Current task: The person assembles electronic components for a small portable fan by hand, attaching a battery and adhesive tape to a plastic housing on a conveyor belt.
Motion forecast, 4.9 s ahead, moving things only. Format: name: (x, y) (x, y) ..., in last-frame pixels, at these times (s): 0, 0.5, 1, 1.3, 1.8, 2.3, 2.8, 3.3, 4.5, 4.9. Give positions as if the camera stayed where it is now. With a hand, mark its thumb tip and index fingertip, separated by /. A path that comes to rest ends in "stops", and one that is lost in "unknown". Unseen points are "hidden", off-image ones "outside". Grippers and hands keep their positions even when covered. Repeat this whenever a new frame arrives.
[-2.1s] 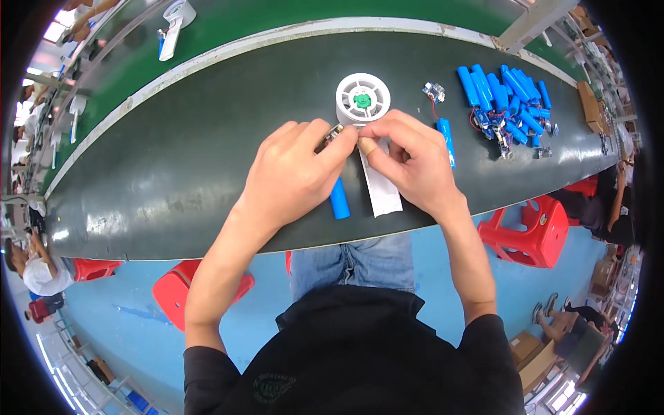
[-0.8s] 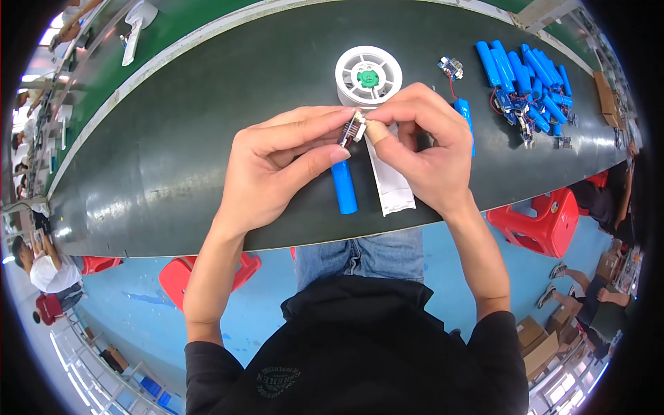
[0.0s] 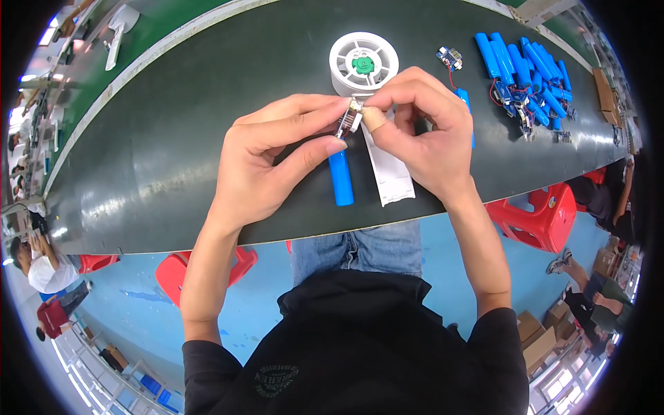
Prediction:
white fan housing: (372, 100) (372, 100) (372, 100) (372, 100) outside outside stops
blue battery with circuit board: (340, 173) (340, 172) (340, 173) (334, 162) (239, 5) outside outside outside (154, 11) (154, 11)
white fan housing: hidden hidden hidden hidden hidden hidden outside outside (385, 79) (385, 79)
blue battery with circuit board: (464, 102) (464, 102) (464, 102) (464, 102) (464, 102) (464, 102) (464, 102) (464, 102) (450, 107) (377, 182)
left hand: (335, 145)/(348, 107) (328, 145)/(349, 115) (330, 145)/(350, 119) (325, 145)/(327, 93) (262, 7)/outside outside outside/(200, 14) outside/(206, 6) (428, 94)/(450, 47) (406, 124)/(428, 68)
right hand: (368, 119)/(372, 108) (369, 123)/(374, 116) (364, 123)/(367, 114) (394, 123)/(405, 85) outside outside outside outside (478, 97)/(490, 72) (433, 108)/(428, 85)

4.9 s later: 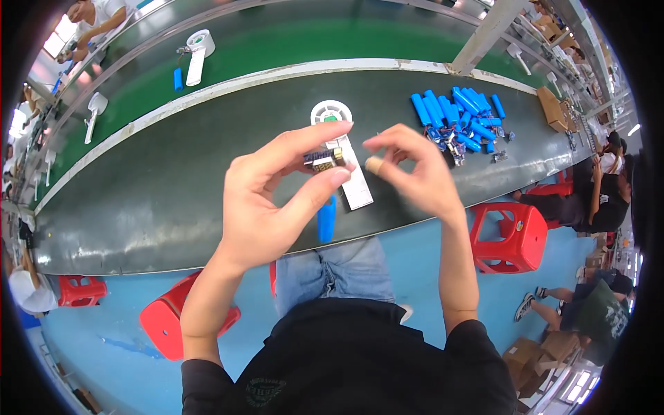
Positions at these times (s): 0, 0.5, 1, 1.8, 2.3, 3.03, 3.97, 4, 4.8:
white fan housing: (340, 147) (340, 147) (340, 147) (340, 147) (340, 147) (340, 147) (340, 147) (340, 147) (355, 130)
blue battery with circuit board: (327, 215) (320, 205) (316, 199) (329, 180) (337, 177) (347, 170) (350, 168) (351, 168) (340, 163)
left hand: (339, 172)/(347, 133) (351, 174)/(347, 169) (317, 155)/(322, 147) (319, 168)/(328, 139) (323, 173)/(334, 148) (333, 170)/(343, 148) (335, 174)/(347, 156) (335, 174)/(347, 156) (337, 185)/(325, 140)
right hand: (375, 165)/(369, 149) (365, 160)/(355, 152) (338, 156)/(334, 145) (342, 155)/(343, 152) (345, 155)/(346, 149) (354, 156)/(357, 148) (353, 160)/(356, 152) (354, 160)/(356, 153) (370, 170)/(365, 158)

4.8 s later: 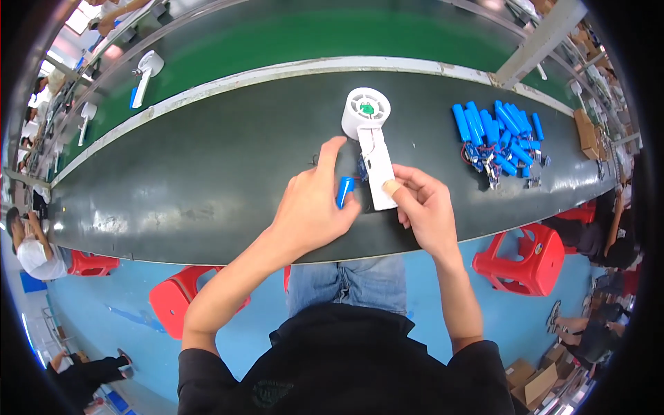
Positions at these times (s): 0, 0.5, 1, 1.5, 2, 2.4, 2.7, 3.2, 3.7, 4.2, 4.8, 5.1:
white fan housing: (372, 142) (342, 65) (301, 19) (263, 6) stops
blue battery with circuit board: (344, 190) (304, 100) (264, 32) (232, 32) stops
left hand: (348, 199)/(339, 146) (345, 137)/(325, 89) (290, 50)/(273, 37) (316, 78)/(297, 102) (305, 82)/(283, 105) (297, 81)/(274, 103) (296, 80)/(269, 100) (290, 71)/(266, 95) (274, 66)/(266, 85) (301, 85)/(303, 72) (294, 90)/(304, 85) (285, 77)/(297, 76)
right hand: (387, 187)/(384, 170) (379, 102)/(374, 94) (316, 39)/(325, 42) (325, 85)/(342, 95) (319, 91)/(336, 100) (314, 89)/(330, 96) (315, 87)/(330, 97) (311, 86)/(327, 95) (299, 100)/(323, 98) (277, 108)/(287, 106) (275, 126)/(281, 120) (297, 96)/(308, 98)

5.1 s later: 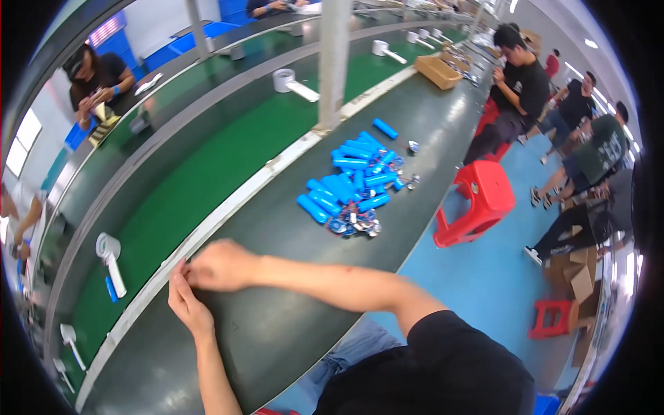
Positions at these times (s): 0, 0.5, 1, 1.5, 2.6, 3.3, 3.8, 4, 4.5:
white fan housing: (294, 85) (289, 88) (245, 256) (267, 290) (268, 281) (269, 277) (268, 269) stops
blue battery with circuit board: hidden hidden hidden hidden (373, 202) (358, 203) (303, 300) (291, 335) (269, 347)
left hand: (178, 275)/(185, 263) (197, 259)/(202, 284) (224, 261)/(189, 239) (257, 271)/(233, 240) (247, 266)/(234, 242) (247, 264)/(234, 241) (267, 303)/(238, 275) (299, 342)/(277, 333) (252, 335)/(236, 315)
right hand: (196, 279)/(205, 274) (289, 101)/(307, 100) (280, 281)/(285, 252) (359, 214)/(357, 197) (360, 194)/(368, 186) (345, 189)/(347, 181) (327, 282)/(315, 271) (293, 330)/(280, 317) (286, 278)/(280, 270)

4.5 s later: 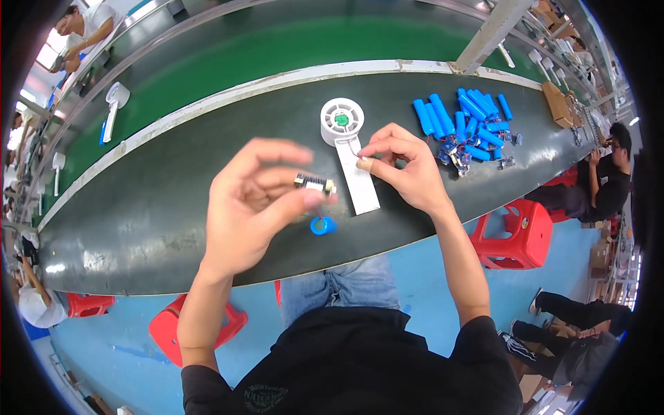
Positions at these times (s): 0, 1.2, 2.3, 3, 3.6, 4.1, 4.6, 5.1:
blue battery with circuit board: (322, 221) (329, 160) (344, 153) (340, 158) (333, 161) (335, 161) (335, 169) (340, 171)
left hand: (311, 194)/(308, 161) (326, 156)/(334, 142) (331, 164)/(341, 139) (336, 165)/(345, 142) (332, 163)/(344, 145) (333, 164)/(345, 146) (335, 172)/(349, 154) (336, 171)/(337, 140)
right hand: (364, 168)/(363, 155) (348, 151)/(349, 144) (354, 149)/(351, 142) (357, 148)/(359, 143) (355, 150)/(354, 144) (357, 148)/(357, 143) (356, 156)/(354, 149) (382, 181)/(381, 167)

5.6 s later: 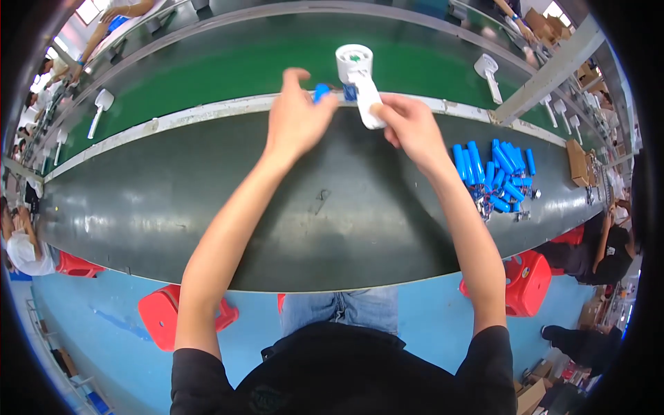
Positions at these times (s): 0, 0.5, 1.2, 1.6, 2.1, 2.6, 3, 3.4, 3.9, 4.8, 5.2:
white fan housing: (362, 83) (288, 50) stops
blue battery with circuit board: (322, 93) (287, 55) (263, 62) stops
white fan housing: (490, 77) (490, 77) (433, 77) (387, 197) (388, 197) (390, 197) (393, 195) (394, 194) (396, 190) (414, 190) (425, 192)
blue battery with circuit board: hidden hidden hidden hidden (519, 157) (520, 181) hidden hidden hidden hidden hidden
blue battery with circuit board: hidden hidden hidden hidden hidden hidden (494, 197) (495, 202) (497, 203) (482, 229) (493, 229)
blue battery with circuit board: hidden hidden hidden hidden hidden hidden hidden (490, 184) (485, 194) (474, 215) (471, 222)
left hand: (330, 101)/(303, 78) (293, 67)/(276, 52) (324, 85)/(306, 69) (392, 180)/(381, 131) (393, 183)/(390, 141) (395, 182)/(393, 141) (399, 183)/(394, 142) (401, 182)/(396, 141) (403, 177)/(398, 138) (420, 177)/(418, 138) (431, 178)/(441, 144)
right hand: (373, 107)/(368, 102) (398, 52)/(402, 53) (436, 106)/(446, 97) (470, 183)/(478, 178) (519, 174)/(518, 165) (503, 184)/(499, 180) (495, 189)/(498, 176) (522, 176)/(514, 168) (538, 169)/(523, 156) (495, 228)/(501, 229) (509, 199)/(501, 210)

